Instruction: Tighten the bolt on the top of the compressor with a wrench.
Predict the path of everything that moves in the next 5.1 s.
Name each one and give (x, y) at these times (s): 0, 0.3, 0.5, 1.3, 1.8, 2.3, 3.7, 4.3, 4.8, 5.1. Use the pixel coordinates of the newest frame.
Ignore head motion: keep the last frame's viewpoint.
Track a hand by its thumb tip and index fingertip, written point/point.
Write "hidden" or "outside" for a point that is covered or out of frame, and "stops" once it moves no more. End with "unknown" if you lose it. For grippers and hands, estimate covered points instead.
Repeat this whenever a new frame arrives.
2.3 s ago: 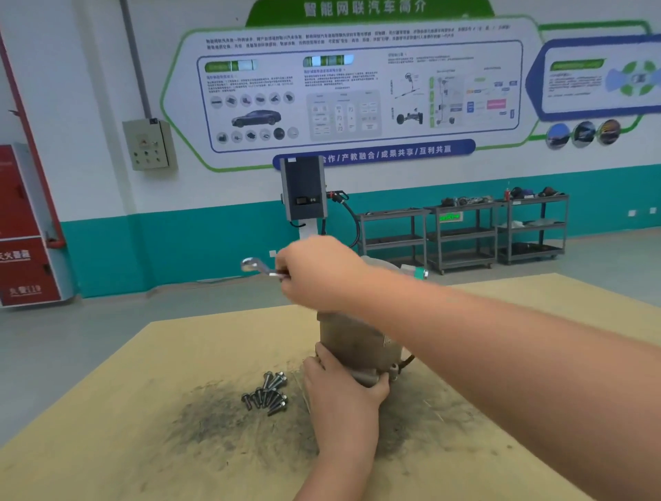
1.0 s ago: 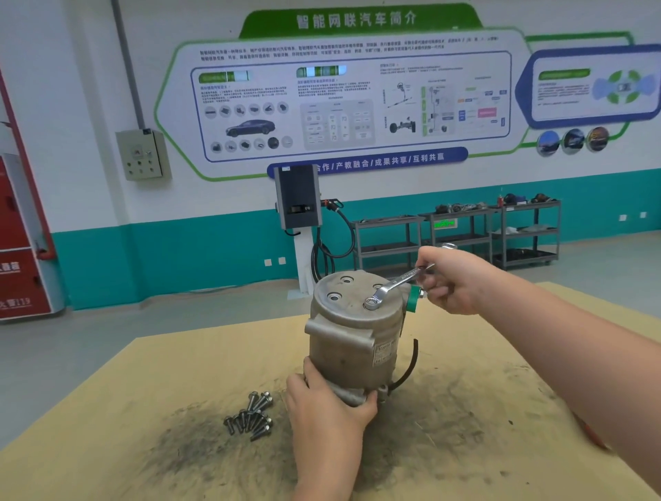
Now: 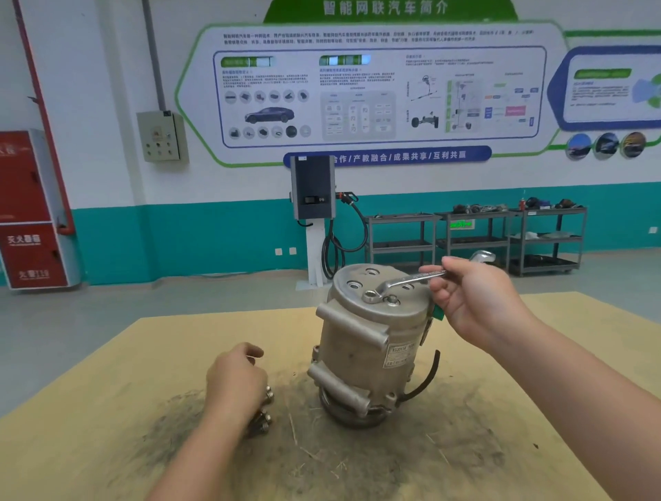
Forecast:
silver offset ring wrench: (430, 275) (423, 275) (421, 273) (422, 277) (445, 263) (458, 274) (501, 304) (326, 269) (446, 268) (490, 318)
silver flange bolt: (393, 301) (393, 301) (393, 301) (393, 301) (401, 302) (398, 281) (387, 279) stops
silver flange bolt: hidden hidden (254, 388) (365, 288) (368, 287) (387, 305) (413, 287) (404, 292) (395, 298) (392, 296)
left hand: (240, 373)/(261, 354) (254, 380)/(261, 378) (251, 372)/(258, 376) (366, 282)/(373, 272) (412, 308)/(340, 240) (413, 324)/(346, 251) (412, 328)/(343, 261) (401, 341)/(334, 273) (382, 350)/(316, 276) (387, 348)/(323, 275)
right hand: (441, 262)/(431, 260) (431, 266)/(419, 265) (429, 265)/(417, 262) (433, 264)/(429, 258) (459, 253)/(466, 247) (468, 256)/(477, 250) (520, 303)/(521, 296) (285, 274)/(291, 270) (438, 259)/(434, 265) (494, 323)/(516, 343)

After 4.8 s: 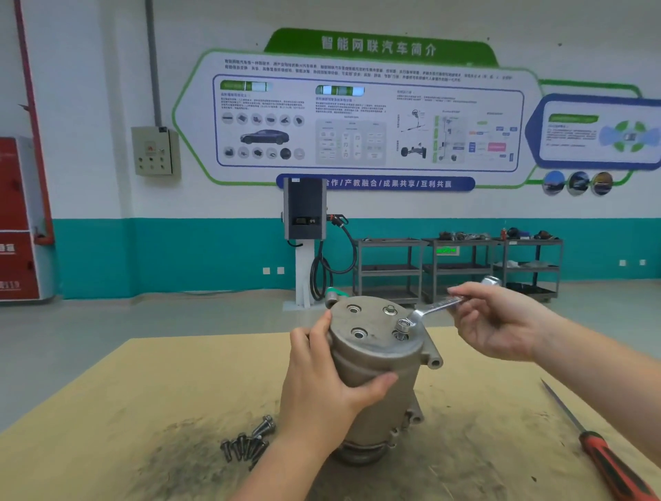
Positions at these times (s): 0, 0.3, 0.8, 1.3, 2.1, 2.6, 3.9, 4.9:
silver offset ring wrench: (450, 302) (499, 354) (310, 314) (470, 322) (376, 287) (501, 348) (501, 361) (477, 322)
silver flange bolt: (402, 329) (406, 329) (397, 329) (389, 329) (393, 329) (412, 329) (416, 327) (410, 328)
left hand: (396, 381)/(327, 305) (401, 380)/(335, 305) (382, 378)/(337, 319) (380, 382)/(319, 308) (388, 384)/(329, 306) (403, 382)/(338, 300) (404, 386)/(338, 303) (407, 386)/(335, 302)
right hand: (443, 293)/(438, 297) (504, 360)/(524, 379) (289, 314)/(299, 306) (453, 305)/(450, 309) (357, 271)/(372, 279) (485, 334)/(515, 367) (469, 342)/(504, 377) (467, 313)/(479, 318)

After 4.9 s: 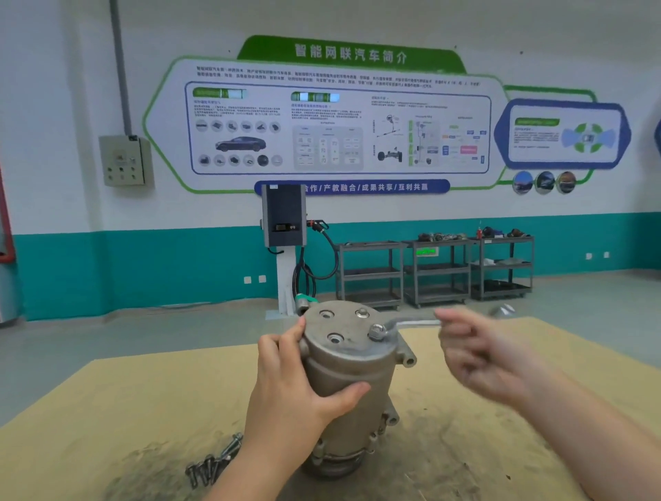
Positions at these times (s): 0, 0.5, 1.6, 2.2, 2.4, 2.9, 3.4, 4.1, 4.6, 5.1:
silver offset ring wrench: (442, 322) (290, 336) (319, 369) (400, 299) (452, 330) (292, 323) (414, 304) (327, 298) (439, 319) (440, 281)
gray metal compressor: (347, 387) (348, 405) (345, 390) (343, 384) (345, 385) (347, 393) (348, 385) (348, 389) (349, 384) (349, 381)
silver flange bolt: (377, 332) hidden hidden (368, 336) (356, 343) (366, 342) (370, 337) (375, 335) (382, 338) (374, 324)
left hand: (373, 393)/(301, 310) (353, 384)/(325, 331) (346, 378)/(323, 335) (368, 397)/(306, 317) (370, 397)/(310, 318) (365, 393)/(308, 330) (369, 398)/(309, 316) (373, 396)/(314, 322) (372, 390)/(314, 311) (268, 323)/(260, 314)
right hand: (433, 314)/(444, 318) (284, 342)/(295, 334) (306, 371)/(320, 376) (394, 290)/(398, 289) (451, 318)/(467, 331) (247, 320)/(272, 325) (411, 292)/(415, 297) (309, 286)/(312, 293) (439, 310)/(450, 323) (438, 274)/(441, 284)

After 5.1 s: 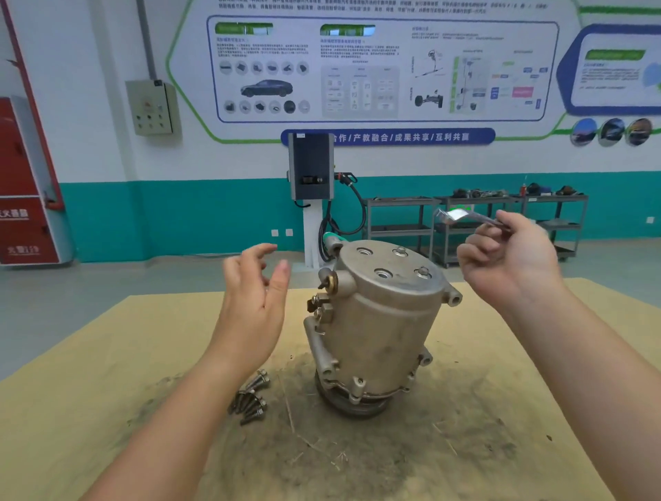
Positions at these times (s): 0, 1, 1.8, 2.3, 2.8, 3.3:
silver offset ring wrench: (494, 222) (429, 228) (425, 226) (420, 237) (470, 269) (288, 268)
gray metal compressor: (378, 326) (378, 326) (371, 332) (369, 327) (362, 333) (374, 344)
silver flange bolt: hidden (375, 256) (378, 287) (371, 285) (371, 285) hidden
left hand: (291, 259)/(283, 251) (378, 241)/(384, 232) (375, 282)/(362, 280) (408, 317)/(364, 230) (384, 322)/(322, 230) (385, 311)/(345, 239)
right hand: (491, 214)/(494, 225) (431, 208)/(434, 220) (429, 205)/(434, 220) (421, 212)/(423, 223) (476, 253)/(483, 258) (278, 279)/(285, 266)

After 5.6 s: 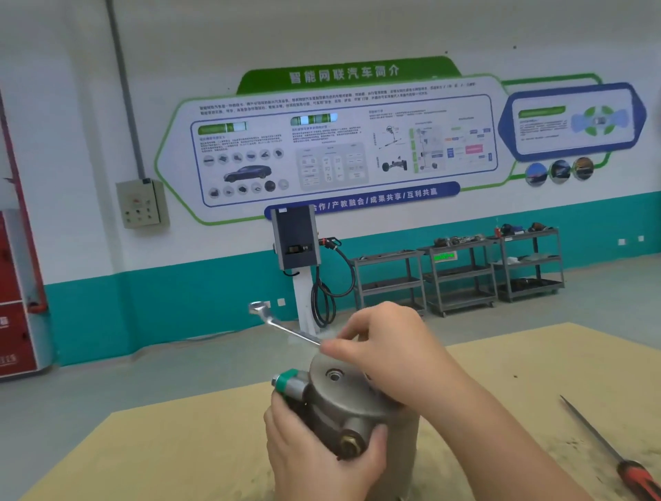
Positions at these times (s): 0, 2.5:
silver offset ring wrench: (320, 342) (356, 328)
left hand: (404, 444)/(308, 374) (422, 415)/(325, 367)
right hand: (315, 332)/(329, 338) (330, 299)/(328, 304)

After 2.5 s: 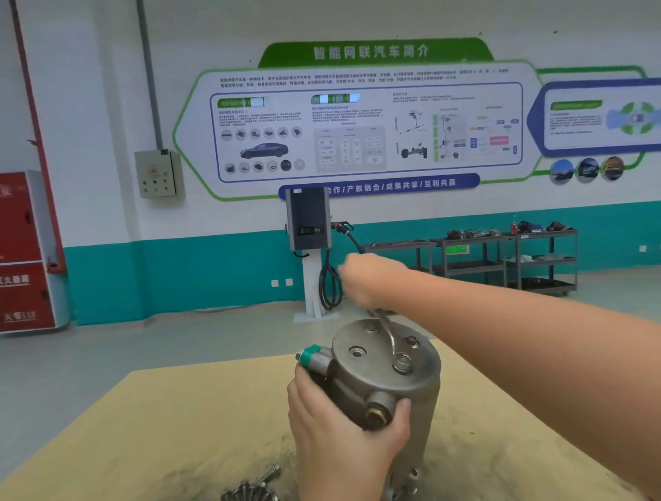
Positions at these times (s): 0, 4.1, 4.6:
silver offset ring wrench: (377, 310) (350, 417) (350, 369)
right hand: (353, 280)/(350, 285) (342, 438)/(336, 434) unknown

